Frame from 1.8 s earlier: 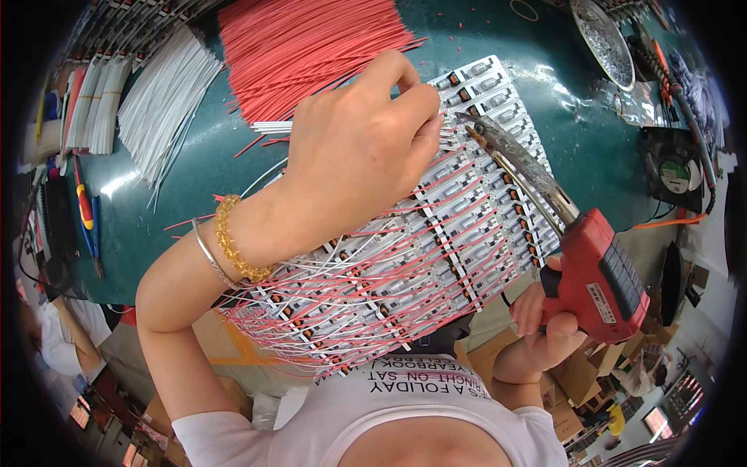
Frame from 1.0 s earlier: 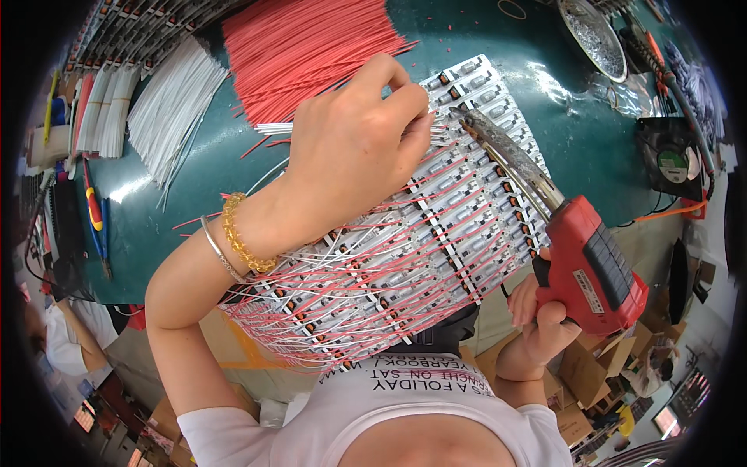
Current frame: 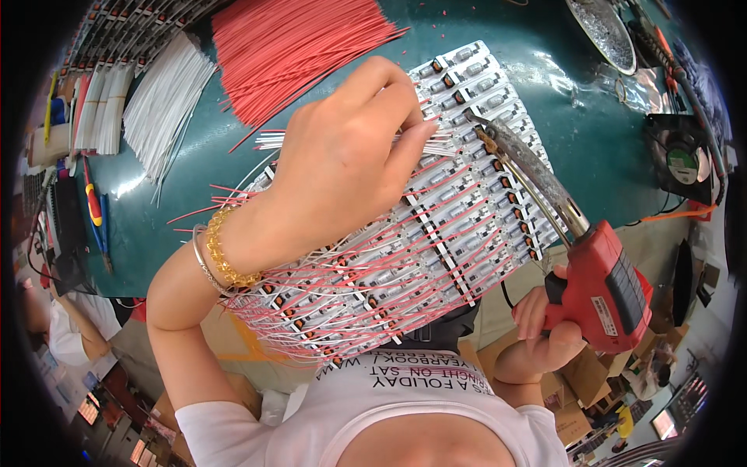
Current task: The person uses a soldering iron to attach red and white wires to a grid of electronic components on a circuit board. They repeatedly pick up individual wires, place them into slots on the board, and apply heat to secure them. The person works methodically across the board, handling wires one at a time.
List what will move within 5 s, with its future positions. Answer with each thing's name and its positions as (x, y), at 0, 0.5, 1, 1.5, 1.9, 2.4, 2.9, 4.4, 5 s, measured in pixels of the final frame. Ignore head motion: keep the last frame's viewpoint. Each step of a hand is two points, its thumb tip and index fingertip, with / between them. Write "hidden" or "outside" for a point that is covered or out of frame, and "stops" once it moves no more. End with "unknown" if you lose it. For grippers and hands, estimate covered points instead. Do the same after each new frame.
red soldering gun: (598, 262) (581, 260) (591, 263) (599, 279) (594, 274) (602, 276) (584, 283) (593, 300) (590, 300)
small bunch of white wires: (356, 142) (352, 143) (356, 146) (366, 156) (360, 156) (373, 152) (374, 171) (382, 189) (377, 188)
left hand: (412, 131)/(403, 128) (411, 129)/(401, 130) (411, 132)/(404, 128) (421, 141)/(417, 138) (422, 140)/(418, 140) (423, 140)/(420, 135) (429, 159)/(427, 157) (435, 174)/(436, 170) (435, 175)/(437, 173)
right hand: (573, 335)/(557, 255) (564, 320)/(553, 275) (561, 337)/(552, 255) (572, 348)/(562, 272) (565, 343)/(556, 274) (578, 348)/(565, 270) (565, 352)/(553, 284) (571, 363)/(562, 287) (559, 364)/(552, 294)

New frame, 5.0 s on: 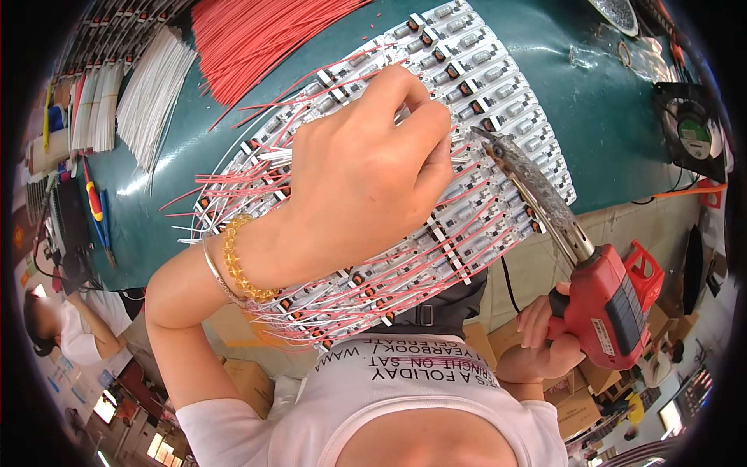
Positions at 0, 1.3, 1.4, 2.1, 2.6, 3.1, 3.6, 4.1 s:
red soldering gun: (600, 281) (604, 298) (592, 297) (586, 288) (594, 299) (603, 313) (579, 303) (590, 310)
small bunch of white wires: (362, 158) (376, 167) (377, 169) (378, 171) (379, 170) (388, 186) stops
left hand: (425, 142)/(426, 138) (438, 164)/(425, 181) (438, 164)/(425, 180) (443, 161)/(430, 177) (444, 160)/(431, 176) (448, 181)/(438, 195) stops
right hand: (566, 352)/(559, 274) (575, 364)/(564, 283) (572, 364)/(561, 285) (555, 348)/(560, 283) (557, 365)/(558, 279) (569, 374)/(566, 292) (549, 363)/(549, 299) (558, 373)/(557, 289)

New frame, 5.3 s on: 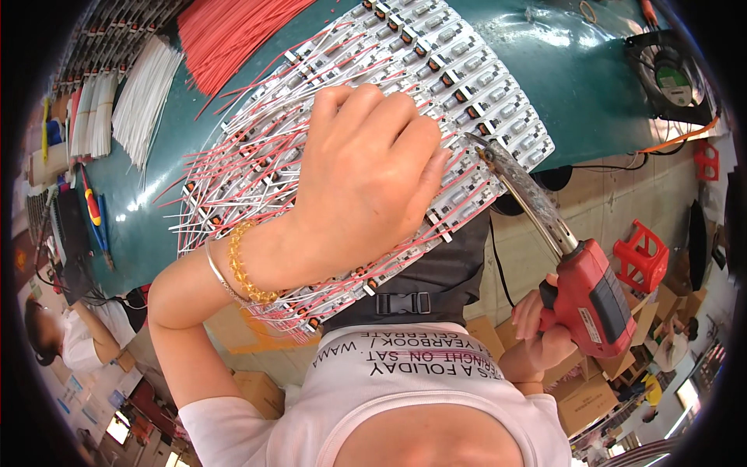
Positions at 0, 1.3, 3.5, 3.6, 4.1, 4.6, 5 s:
red soldering gun: (585, 274) (581, 285) (608, 271) (603, 287) (580, 293) (586, 298) (596, 310)
small bunch of white wires: (368, 160) (377, 167) (265, 163) (354, 198) hidden hidden hidden
left hand: (426, 153)/(419, 159) (436, 167)/(433, 171) (310, 131)/(299, 121) (387, 179)/(383, 175) (407, 194)/(407, 198) unknown
right hand: (564, 344)/(551, 262) (556, 349)/(548, 282) (581, 337)/(572, 256) (574, 352)/(569, 268) (560, 361)/(549, 287) (559, 363)/(551, 280) (571, 372)/(561, 291)

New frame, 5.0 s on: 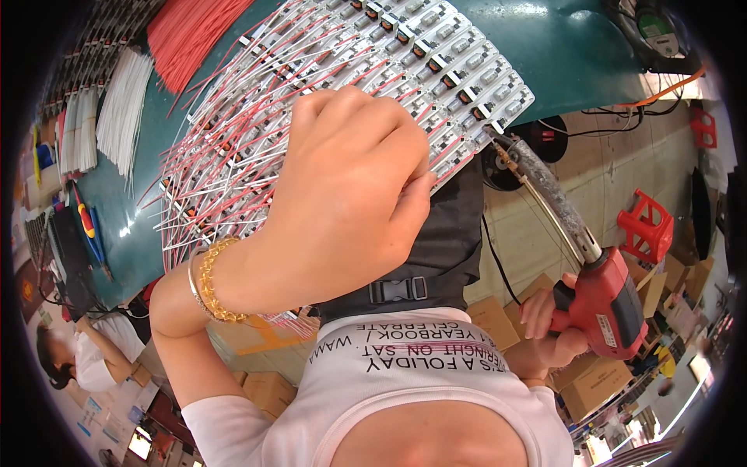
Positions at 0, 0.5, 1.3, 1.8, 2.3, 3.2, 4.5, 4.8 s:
red soldering gun: (605, 280) (589, 281) (597, 286) (618, 251) (636, 230) (672, 185) (658, 183) (687, 239)
circuit board panel with red and white wires: (338, 123) (338, 123) (338, 123) (334, 132) (327, 142) (228, 338) (203, 289) (203, 289)
left hand: (404, 175)/(403, 179) (406, 177)/(405, 180) (403, 174)/(402, 176) (308, 51)/(264, 12) (319, 26)/(270, 11) (198, 342)/(195, 332) unknown
right hand: (583, 350)/(565, 262) (568, 348)/(555, 280) (567, 350)/(559, 268) (587, 322)/(575, 231) (612, 292)/(599, 215) (650, 220)/(621, 160) (622, 226)/(618, 172) (641, 237)/(655, 195)

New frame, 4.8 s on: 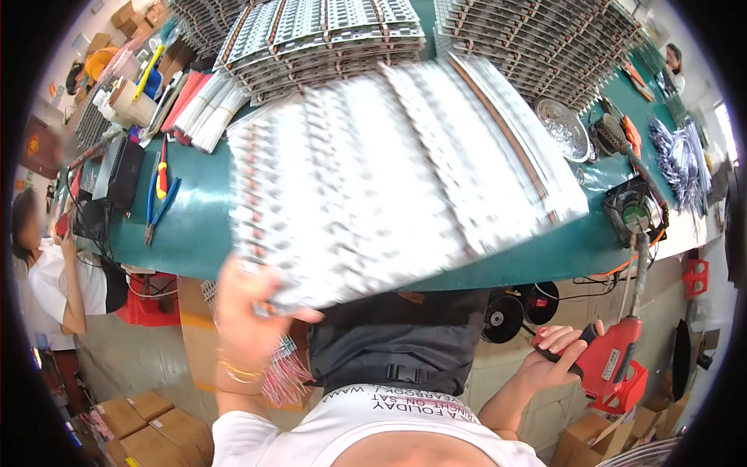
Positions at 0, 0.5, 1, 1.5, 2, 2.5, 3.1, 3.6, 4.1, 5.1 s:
red soldering gun: (619, 339) (558, 307) (531, 268) (559, 259) (560, 307) (512, 289) (518, 298) (529, 320) (524, 315) (540, 326)
silver circuit board panel: (397, 181) (488, 219) stops
small bunch of red wires: hidden hidden (376, 118) (375, 103) (350, 234) (344, 229) (346, 229) (352, 235) stops
left hand: (275, 281)/(269, 243) (429, 338)/(432, 339) (400, 116)/(391, 110) (399, 103)/(397, 102) (376, 222)/(367, 227) (376, 214)/(367, 221) (377, 218)/(368, 224) (381, 224)/(372, 224) stops
right hand: (584, 341)/(597, 319) (515, 311)/(528, 296) (514, 280)/(534, 267) (529, 279)/(538, 268) (516, 351)/(542, 297) (484, 337)/(485, 312) (487, 351)/(492, 301) (504, 351)/(495, 337) (504, 356)/(493, 321) (502, 358)/(505, 329)

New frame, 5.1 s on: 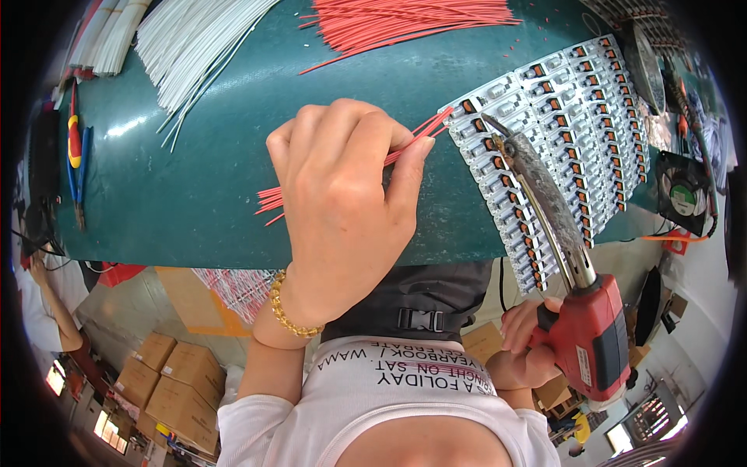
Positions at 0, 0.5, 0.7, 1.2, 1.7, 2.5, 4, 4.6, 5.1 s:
red soldering gun: (592, 309) (593, 290) (578, 283) (569, 272) (577, 294) (587, 307) (657, 307) (637, 318) (619, 326)
small bunch of red wires: (360, 168) (352, 165) (347, 152) (350, 163) (364, 194) (366, 165) (386, 170) (371, 177) (392, 222)
left hand: (412, 144)/(399, 145) (397, 142)/(391, 142) (392, 132)/(387, 131) (390, 133)/(384, 132) (409, 165)/(401, 164) (406, 148)/(396, 154) (464, 180)/(443, 181) (445, 174)/(427, 177) (461, 220)/(446, 222)
right hand: (550, 345)/(547, 292) (555, 351)/(551, 271) (529, 346)/(539, 270) (518, 336)/(535, 272) (551, 333)/(538, 296) (555, 359)/(543, 290) (622, 327)/(594, 323) unknown

